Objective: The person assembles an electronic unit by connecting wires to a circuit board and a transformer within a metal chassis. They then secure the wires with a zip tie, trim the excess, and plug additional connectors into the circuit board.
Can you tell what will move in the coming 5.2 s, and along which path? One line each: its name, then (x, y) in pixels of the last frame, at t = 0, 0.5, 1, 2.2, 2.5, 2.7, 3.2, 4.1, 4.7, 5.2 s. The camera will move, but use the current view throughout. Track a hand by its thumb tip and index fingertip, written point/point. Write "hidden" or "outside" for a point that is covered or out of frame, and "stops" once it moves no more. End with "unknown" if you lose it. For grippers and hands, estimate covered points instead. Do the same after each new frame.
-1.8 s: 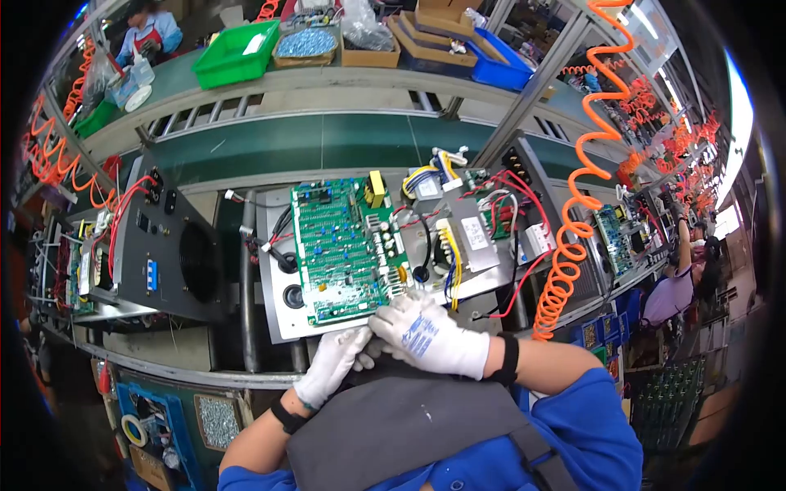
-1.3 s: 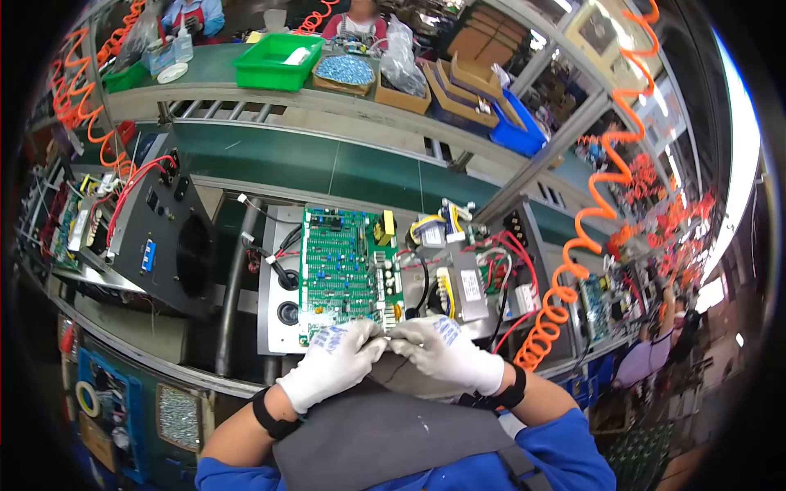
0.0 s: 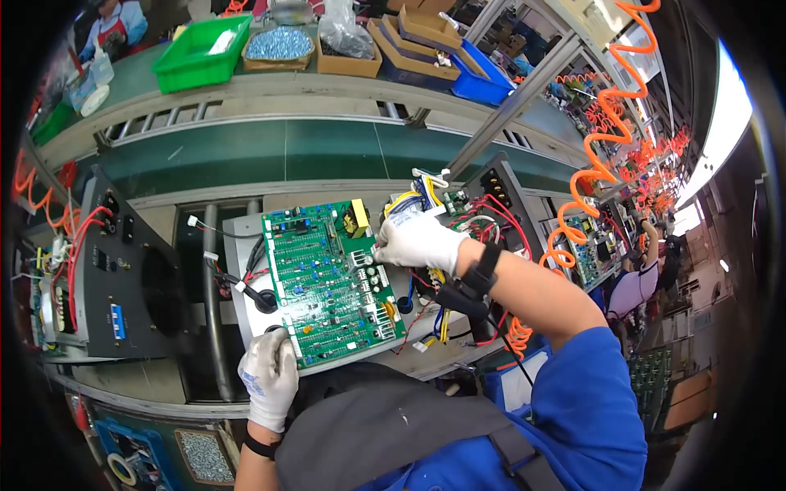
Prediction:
white sleeved cable: (430, 178) (430, 178) (430, 178) (430, 178) (430, 178) (430, 178) (430, 178) (430, 178) (430, 178) (416, 162)
red and black twisted wire: (411, 327) (419, 300) (555, 298) (356, 230) (427, 233) (484, 159) (436, 240) (445, 233) stops
thin green and black wire: hidden hidden hidden hidden hidden hidden hidden hidden (478, 154) (489, 167)
left hand: (285, 345)/(284, 335) (360, 343)/(368, 314) (519, 312)/(529, 290) (398, 273)/(394, 274) (403, 270)/(410, 245) (370, 264)/(378, 239) (279, 310)/(272, 289) (285, 318)/(278, 298) (310, 295)/(307, 274) (440, 187)/(420, 177)
right hand: (378, 259)/(394, 253) (429, 324)/(430, 318) (607, 306)/(586, 294) (419, 253)/(399, 248) (454, 205)/(451, 199) (498, 151)/(493, 144) (463, 189)/(459, 187) (453, 197)/(458, 183) (498, 133)/(498, 139) (510, 164)/(509, 165)

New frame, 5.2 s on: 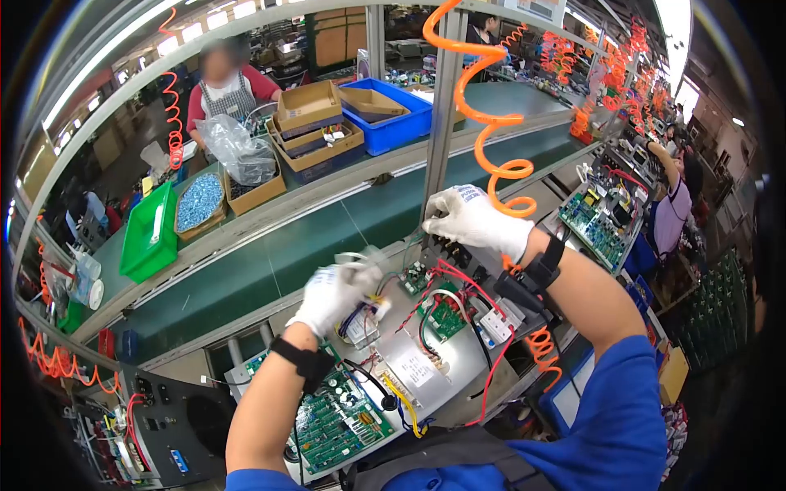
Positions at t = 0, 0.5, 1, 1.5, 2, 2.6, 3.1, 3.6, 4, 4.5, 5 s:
white sleeved cable: (354, 259) (329, 259) (358, 264) (360, 263) (360, 263) (358, 265) (358, 265) (358, 265) (358, 265) (337, 271) (312, 278)
red and black twisted wire: (410, 314) (410, 314) (410, 314) (383, 322) (382, 331) stops
thin green and black wire: (410, 243) (393, 253) (406, 279) (407, 287) (412, 284) (420, 297) (420, 294) (420, 298) (411, 295) hidden hidden
left hand: (373, 287)/(356, 280) (336, 270)/(322, 279) (369, 284)/(368, 285) (379, 278)/(372, 279) (347, 278)/(344, 259) (263, 445)/(258, 434) (275, 441)/(266, 431) (275, 441)/(267, 429) (275, 442)/(266, 430) (270, 444)/(264, 435) (261, 435)/(252, 421)
right hand: (431, 228)/(436, 224) (396, 223)/(405, 226) (412, 275)/(421, 280) (423, 301)/(414, 286) (422, 290)/(417, 280) (434, 317)/(433, 312) (425, 313)/(433, 316) (433, 317)/(439, 314) (419, 306)/(427, 300) (347, 278)/(358, 261) (324, 278)/(303, 246)

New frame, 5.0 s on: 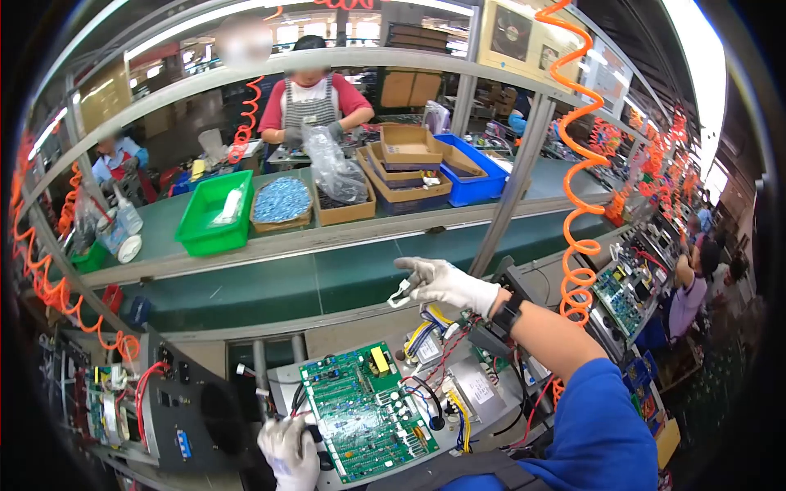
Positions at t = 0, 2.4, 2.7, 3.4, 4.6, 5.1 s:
white sleeved cable: (400, 297) hidden (469, 326) hidden (456, 315) (456, 315)
yellow and blue wire bundle with white connector: (419, 333) (419, 333) (419, 333) (415, 330) (401, 378) (362, 382)

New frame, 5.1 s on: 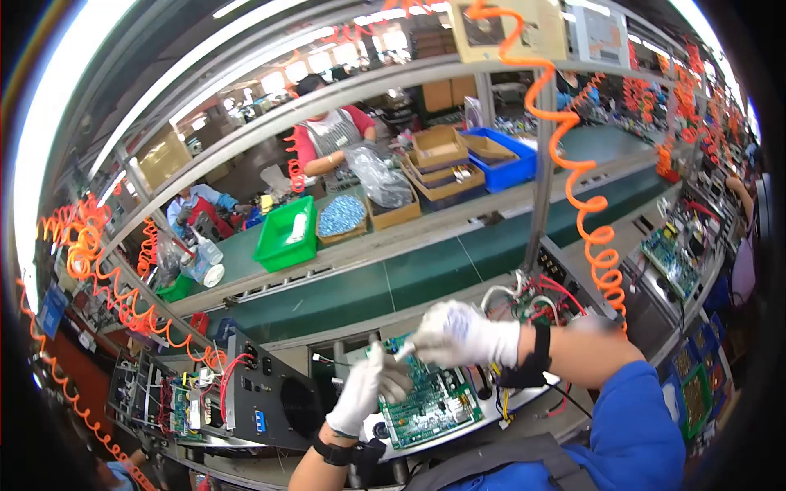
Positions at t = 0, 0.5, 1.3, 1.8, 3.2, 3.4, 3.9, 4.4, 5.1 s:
yellow and blue wire bundle with white connector: (407, 350) (428, 362) (451, 366) (435, 349) (457, 374) (463, 327) (465, 325) stops
left hand: (381, 344)/(403, 368) (404, 389)/(399, 379) (435, 382)/(446, 383) (425, 388)/(435, 375) (357, 398)/(338, 370) (384, 427)/(367, 404) (382, 432)/(368, 413) (384, 434)/(370, 417) (387, 433)/(375, 418)
right hand: (424, 354)/(418, 347) (418, 374)/(412, 372) (451, 384)/(437, 374) (430, 374)/(428, 370) (461, 380)/(463, 371) (468, 362)/(470, 357) (465, 365)/(466, 361) stops

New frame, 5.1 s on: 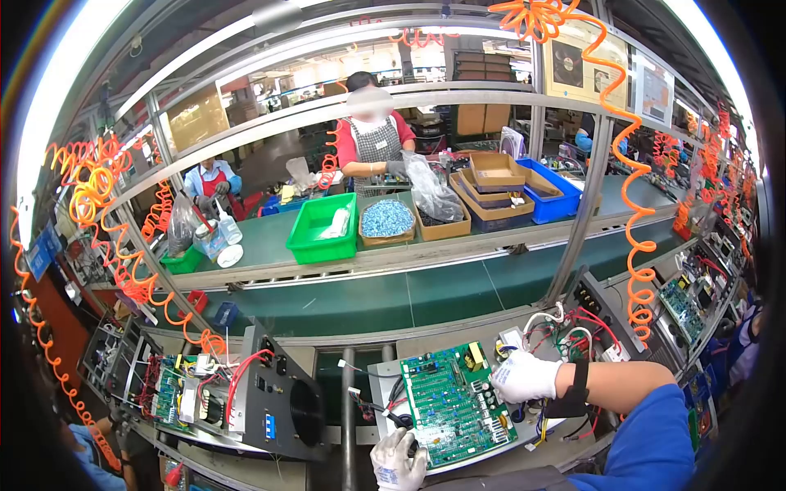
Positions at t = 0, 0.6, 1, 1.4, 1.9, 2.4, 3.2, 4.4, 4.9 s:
left hand: (423, 452)/(412, 435) (423, 451)/(412, 432) (434, 458)/(416, 431) (435, 454)/(415, 430) (425, 451)/(415, 432) (424, 451)/(418, 433) (431, 452)/(424, 431) (437, 461)/(426, 434) (435, 465)/(420, 439)

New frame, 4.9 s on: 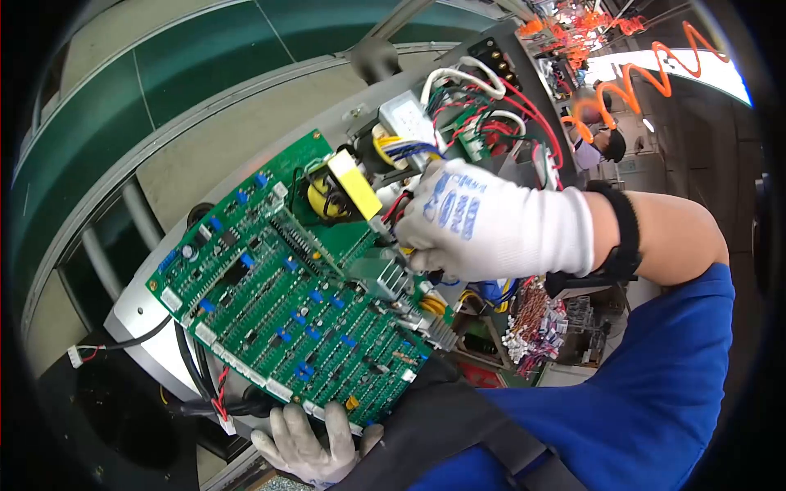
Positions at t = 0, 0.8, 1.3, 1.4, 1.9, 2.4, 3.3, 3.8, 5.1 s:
yellow and blue wire bundle with white connector: (405, 149) (640, 237) (537, 181) (520, 175) (496, 160) (480, 187) (442, 186) stops
left hand: (368, 421)/(311, 402) (416, 417)/(423, 398) (424, 254)/(400, 220) (415, 267)/(385, 226) (416, 243)/(387, 215) (416, 257)/(399, 236) (509, 346)/(494, 326) (465, 303)/(451, 299) (500, 461)/(517, 447)
right hand: (417, 262)/(431, 244) (642, 210)/(660, 164) (573, 170)/(572, 135) (562, 165)/(568, 132) (562, 158)/(565, 141) (577, 171)/(594, 142) (570, 161)/(574, 130) (558, 344)/(555, 332) (504, 442)/(470, 429)

